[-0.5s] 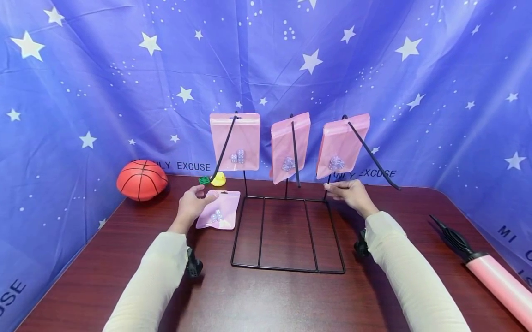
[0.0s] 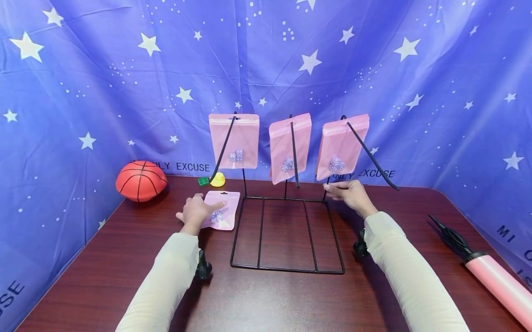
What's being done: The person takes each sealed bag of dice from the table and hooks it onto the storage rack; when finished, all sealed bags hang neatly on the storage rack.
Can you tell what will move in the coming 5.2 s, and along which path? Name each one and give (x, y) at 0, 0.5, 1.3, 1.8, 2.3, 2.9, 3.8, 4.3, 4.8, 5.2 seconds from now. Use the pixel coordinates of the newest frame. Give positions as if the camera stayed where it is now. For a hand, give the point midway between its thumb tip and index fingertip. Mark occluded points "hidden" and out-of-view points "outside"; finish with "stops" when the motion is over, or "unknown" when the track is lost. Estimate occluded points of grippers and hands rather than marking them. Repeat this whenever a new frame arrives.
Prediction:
pink sealed bag of dice: (220, 210) (218, 210) (211, 206) (203, 201) (193, 200) (203, 210) (212, 211) (220, 199) (222, 182) (225, 174)
left hand: (215, 202) (214, 207) (204, 198) (199, 196) (190, 194) (198, 204) (207, 200) (214, 190) (216, 175) (220, 168)

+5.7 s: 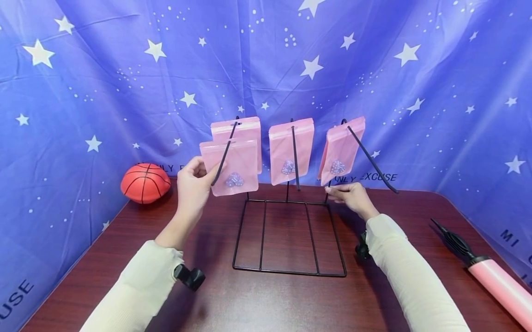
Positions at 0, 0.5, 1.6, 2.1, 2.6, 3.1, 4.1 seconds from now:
pink sealed bag of dice: (231, 168) (233, 160) (235, 150) (237, 148) (238, 148) (238, 149) hidden
left hand: (223, 166) (221, 151) (225, 142) stops

